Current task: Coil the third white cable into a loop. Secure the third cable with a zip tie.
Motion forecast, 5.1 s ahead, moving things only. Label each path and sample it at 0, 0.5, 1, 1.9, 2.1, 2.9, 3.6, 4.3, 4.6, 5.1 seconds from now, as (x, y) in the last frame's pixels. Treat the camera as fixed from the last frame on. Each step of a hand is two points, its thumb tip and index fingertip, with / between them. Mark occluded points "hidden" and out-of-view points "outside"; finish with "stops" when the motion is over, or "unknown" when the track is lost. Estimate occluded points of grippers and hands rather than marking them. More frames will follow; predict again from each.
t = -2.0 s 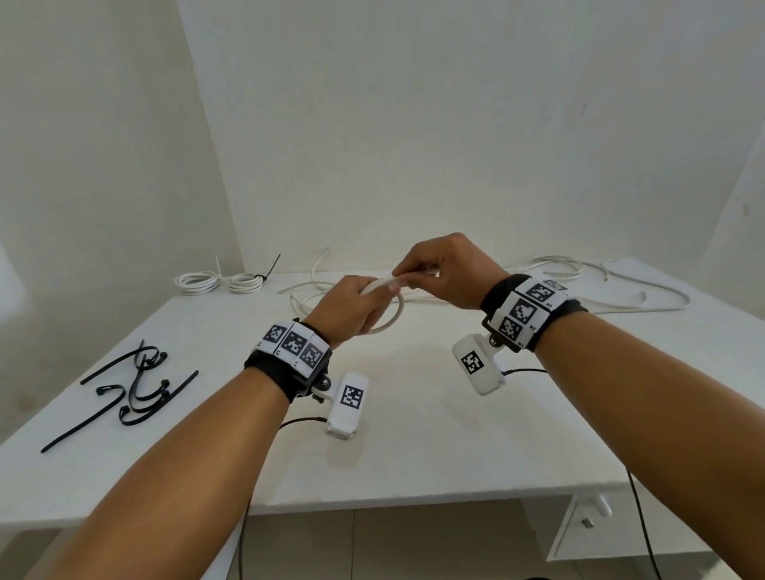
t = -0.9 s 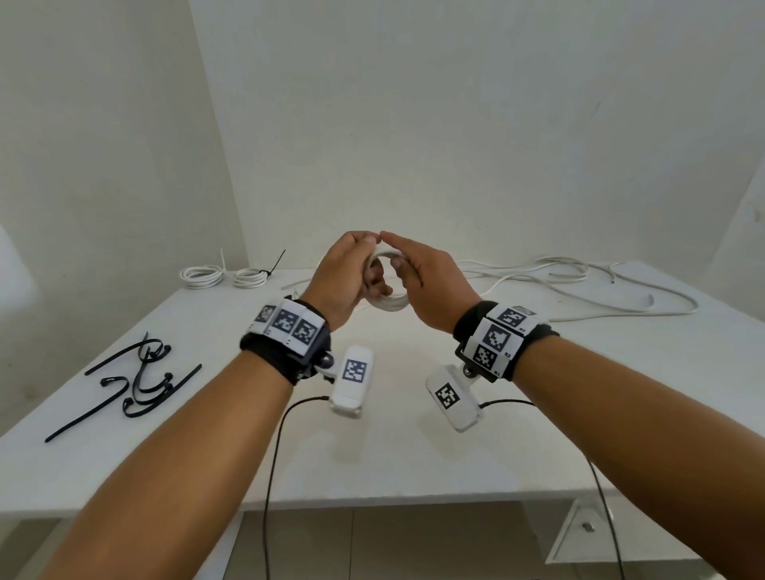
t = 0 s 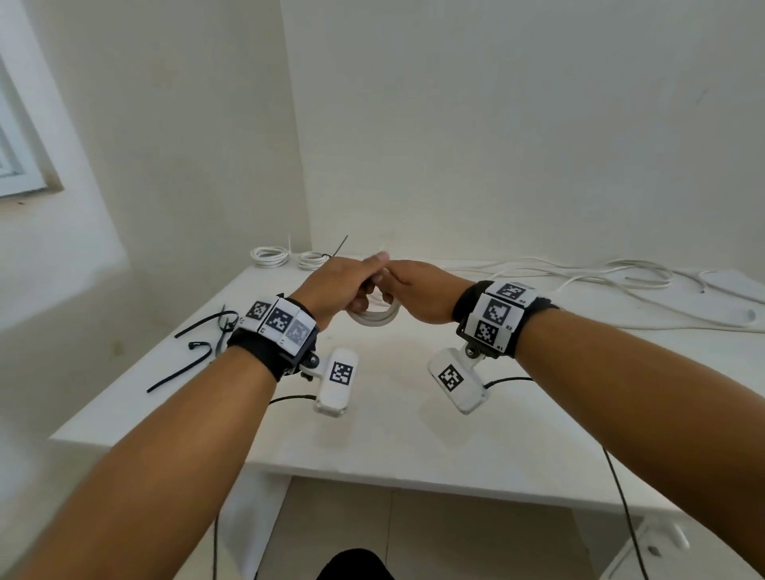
white cable: (374, 304) (209, 319) (176, 336) (401, 314) (443, 323) (458, 352) (446, 328) (432, 320) (453, 322) (447, 329)
black zip tie: (243, 365) (243, 365) (220, 373) (437, 293) (469, 309) (459, 334) (442, 315) (427, 295) (450, 293) (453, 303)
left hand: (383, 251)/(376, 285) (192, 284)/(186, 309) (168, 302)/(159, 327) (404, 279)/(386, 300) (453, 290)/(436, 309) (472, 312)/(472, 336) (441, 291)/(444, 309) (427, 289)/(437, 299) (447, 293)/(449, 302) (450, 293)/(455, 302)
right hand: (376, 272)/(379, 295) (277, 336)/(273, 340) (227, 373)/(223, 371) (452, 312)/(448, 312) (492, 304)/(484, 314) (479, 314)/(480, 326) (452, 305)/(450, 274) (448, 293)/(451, 298) (453, 267)/(453, 272) (463, 279)/(462, 286)

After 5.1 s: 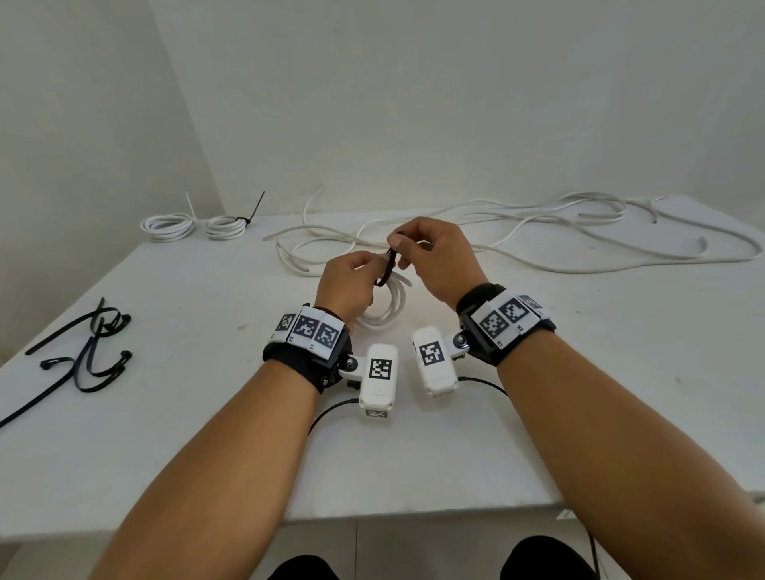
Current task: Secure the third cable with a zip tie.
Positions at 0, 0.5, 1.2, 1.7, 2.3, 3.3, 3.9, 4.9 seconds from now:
white cable: (382, 301) (388, 307) (374, 301) (382, 298) (389, 304) (409, 309) (312, 273) (180, 228)
black zip tie: (387, 269) (393, 272) (383, 280) (397, 279) (407, 264) (427, 259) (305, 243) (188, 214)
left hand: (382, 257)/(389, 268) (390, 258)/(395, 264) (375, 258)/(372, 272) (390, 263)/(387, 272) (393, 257)/(391, 277) (420, 284)/(421, 283) (297, 244)/(307, 249) (176, 235)/(174, 234)
right hand: (395, 239)/(394, 248) (402, 241)/(397, 249) (387, 260)/(380, 257) (396, 256)/(403, 253) (427, 233)/(436, 243) (426, 242)/(420, 258) (357, 280)/(376, 283) (304, 306)/(388, 265)

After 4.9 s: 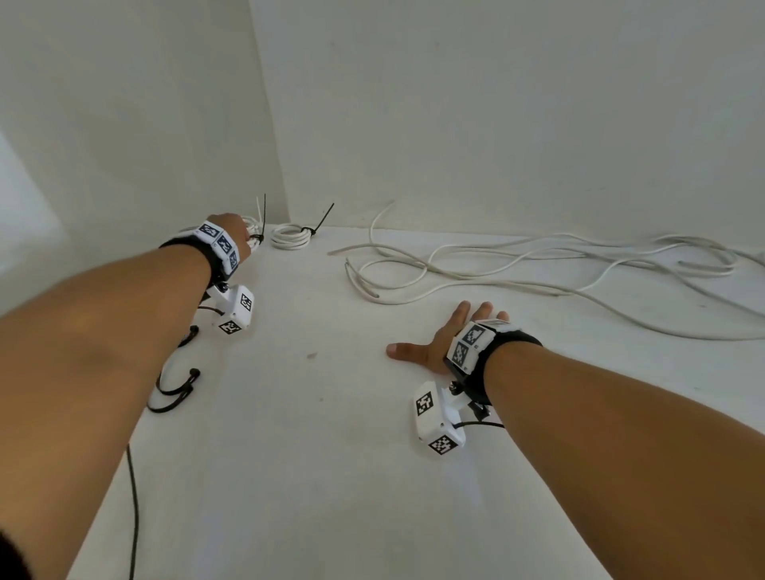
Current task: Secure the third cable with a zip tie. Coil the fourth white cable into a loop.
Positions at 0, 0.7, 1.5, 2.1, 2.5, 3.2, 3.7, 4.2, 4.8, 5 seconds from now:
white cable: (252, 237) (239, 240) (225, 261) stops
black zip tie: (263, 225) (250, 232) (250, 243) stops
white cable: hidden hidden (470, 266) (493, 284) (483, 285) (486, 320) (460, 345) (476, 332) (503, 302) (461, 311)
left hand: (247, 244)/(243, 242) (236, 252)/(230, 249) (360, 297)/(369, 296) (398, 264)/(405, 276) (435, 282)/(441, 303) (418, 207)/(443, 225) (454, 248)/(465, 283) (459, 310)/(446, 372) (479, 241)/(491, 289) (412, 189)/(439, 222)
right hand: (384, 345)/(466, 301) (384, 344)/(466, 302) (385, 346)/(469, 302) (408, 343)/(452, 332) (488, 271)/(480, 253) (485, 316)/(468, 337) (456, 356)/(453, 366) (501, 317)/(507, 315) (490, 295)/(481, 335) (471, 333)/(453, 339)

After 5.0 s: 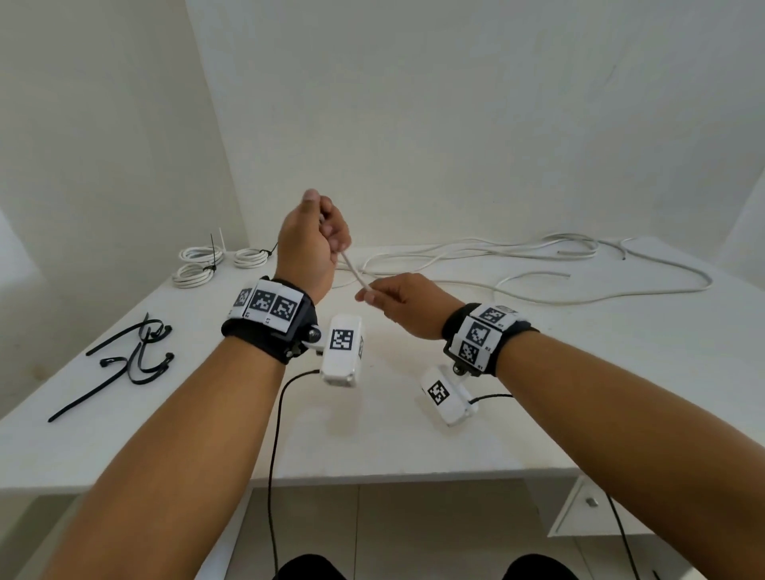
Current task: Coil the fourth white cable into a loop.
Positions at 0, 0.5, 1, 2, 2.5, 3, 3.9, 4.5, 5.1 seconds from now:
white cable: (356, 274) (367, 297) (361, 277) (354, 239) (347, 255) (372, 271) (341, 243) (372, 286) (373, 263)
left hand: (311, 195)/(326, 212) (354, 261)/(352, 289) (366, 248)/(357, 291) (353, 189)/(359, 216) (358, 243)/(351, 264) (377, 261)/(364, 288) (343, 224)/(356, 222) (374, 253)/(384, 305) (360, 225)/(360, 260)
right hand: (368, 290)/(361, 301) (369, 300)/(369, 303) (372, 262)/(378, 260) (361, 276)/(362, 287) (369, 281)/(365, 281) (388, 261)/(395, 262) (361, 292)/(366, 293) (378, 273)/(378, 269) (383, 254)/(373, 231)

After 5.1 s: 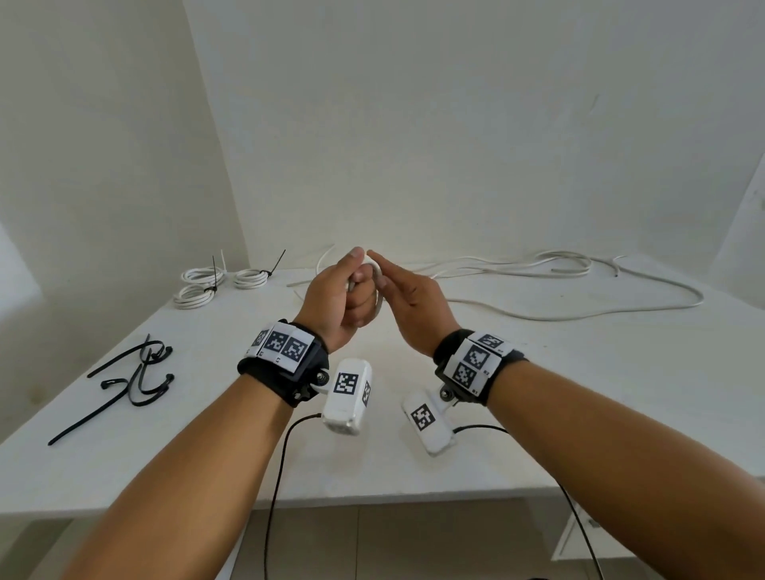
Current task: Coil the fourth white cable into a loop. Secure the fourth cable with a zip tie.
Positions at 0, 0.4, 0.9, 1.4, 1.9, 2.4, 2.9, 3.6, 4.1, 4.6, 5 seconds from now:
white cable: (368, 285) (359, 287) (348, 308) (261, 321) (63, 392) (69, 392) (246, 355) (368, 346) (341, 334) (345, 342) (369, 347)
black zip tie: (133, 399) (133, 399) (133, 399) (133, 399) (122, 397) (135, 381) (293, 326) (366, 324) (332, 316) (340, 315) (368, 313)
left hand: (356, 249)/(356, 282) (348, 239)/(347, 288) (338, 261)/(345, 274) (247, 283)/(252, 275) (39, 363)/(26, 369) (46, 359)/(44, 362) (235, 318)/(244, 315) (361, 306)/(360, 315) (328, 310)/(332, 317) (337, 314)/(337, 321) (367, 306)/(375, 311)
right hand: (379, 276)/(368, 253) (375, 277)/(358, 277) (353, 286)/(337, 266) (262, 301)/(261, 298) (135, 394)/(145, 389) (170, 370)/(175, 375) (298, 304)/(293, 301) (363, 303)/(374, 297) (346, 336)/(348, 311) (349, 310)/(349, 313) (371, 288)/(371, 292)

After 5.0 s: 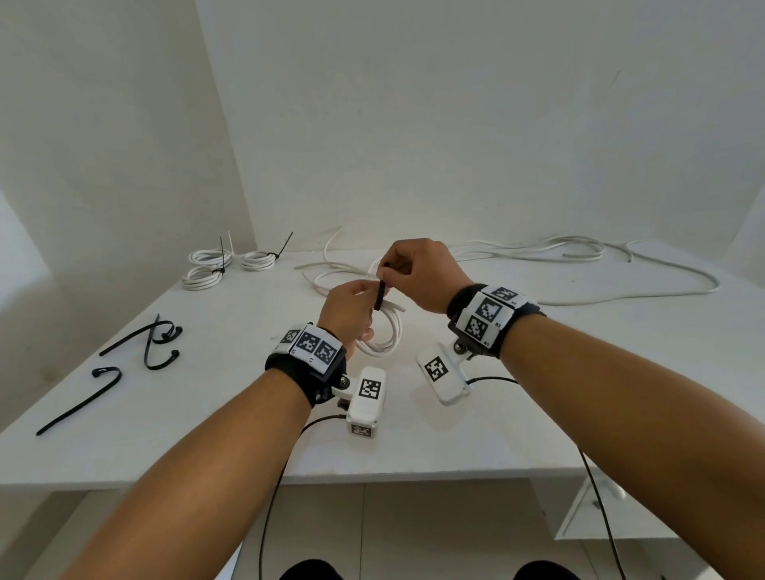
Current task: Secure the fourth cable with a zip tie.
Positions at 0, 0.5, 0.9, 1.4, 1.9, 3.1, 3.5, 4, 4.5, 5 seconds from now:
white cable: (380, 329) (394, 322) (384, 313) (386, 318) (385, 313) (382, 332) (362, 325) (285, 315) (259, 274) (269, 263)
black zip tie: (380, 294) (397, 292) (388, 289) (395, 296) (405, 289) (391, 281) (368, 266) (289, 278) (261, 247) (276, 245)
left hand: (378, 288)/(387, 293) (395, 279)/(402, 285) (378, 278)/(378, 282) (387, 280)/(385, 288) (398, 277)/(396, 286) (396, 304)/(395, 299) (372, 299)/(361, 295) (275, 287)/(288, 281) (261, 275)/(248, 261) (267, 272)/(253, 261)
right hand: (383, 270)/(383, 274) (399, 263)/(400, 269) (401, 262)/(404, 264) (399, 275)/(392, 278) (406, 272)/(412, 263) (394, 252)/(393, 264) (357, 252)/(360, 271) (346, 315)/(377, 314) (321, 329)/(380, 310) (326, 329)/(380, 293)

